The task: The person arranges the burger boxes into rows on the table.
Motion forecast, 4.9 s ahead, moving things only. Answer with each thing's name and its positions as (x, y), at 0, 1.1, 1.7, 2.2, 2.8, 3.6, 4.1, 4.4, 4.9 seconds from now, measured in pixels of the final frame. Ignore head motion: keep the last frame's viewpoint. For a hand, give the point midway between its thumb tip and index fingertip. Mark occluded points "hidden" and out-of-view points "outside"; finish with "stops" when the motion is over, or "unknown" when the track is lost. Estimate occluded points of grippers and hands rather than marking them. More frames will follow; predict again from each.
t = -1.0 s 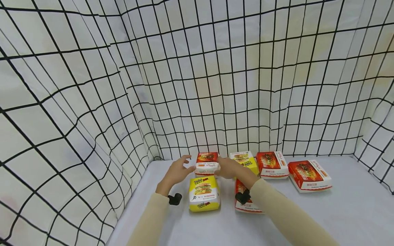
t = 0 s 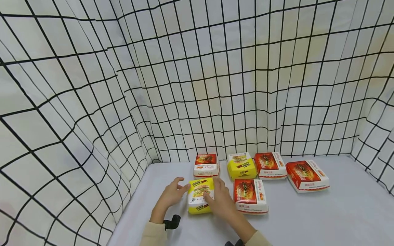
left hand: (180, 180) (186, 181) (183, 178) (193, 167) (227, 170) (229, 179) (232, 183) (233, 184) (235, 187)
right hand: (200, 185) (200, 189) (204, 182) (226, 160) (253, 176) (252, 184) stops

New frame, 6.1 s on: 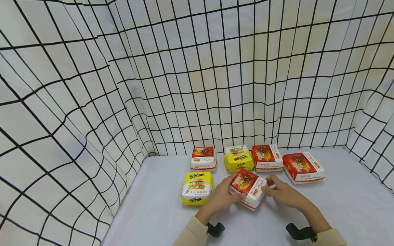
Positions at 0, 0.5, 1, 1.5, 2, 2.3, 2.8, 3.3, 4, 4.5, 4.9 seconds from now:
left hand: (234, 183) (230, 180) (225, 175) (223, 174) (224, 174) (225, 176) (225, 176) (227, 178) (227, 180) (229, 180) (226, 175)

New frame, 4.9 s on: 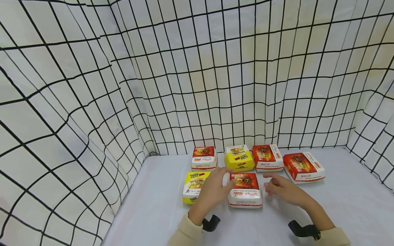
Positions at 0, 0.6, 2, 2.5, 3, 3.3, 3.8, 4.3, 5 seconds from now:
left hand: (226, 175) (219, 153) (225, 152) (227, 155) (226, 156) (225, 156) (223, 156) (227, 154) (232, 157)
right hand: (254, 179) (252, 161) (238, 152) (239, 154) (237, 157) (237, 159) (238, 161) (239, 152) (240, 154)

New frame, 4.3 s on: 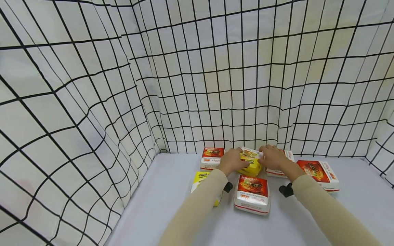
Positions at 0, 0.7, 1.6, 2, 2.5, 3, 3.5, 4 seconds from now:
right hand: (250, 155) (250, 157) (252, 162) (252, 163) (249, 158) (246, 156) stops

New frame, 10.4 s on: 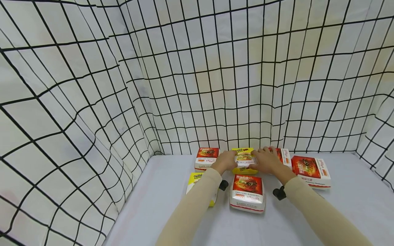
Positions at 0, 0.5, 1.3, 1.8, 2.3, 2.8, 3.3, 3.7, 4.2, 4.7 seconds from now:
left hand: (230, 159) (232, 159) (232, 179) (232, 182) (232, 182) (232, 182) (238, 182) (254, 189) (276, 189) (289, 181)
right hand: (242, 160) (246, 163) (253, 184) (251, 185) (250, 184) (251, 183) (262, 177) (279, 170) (303, 162) (315, 158)

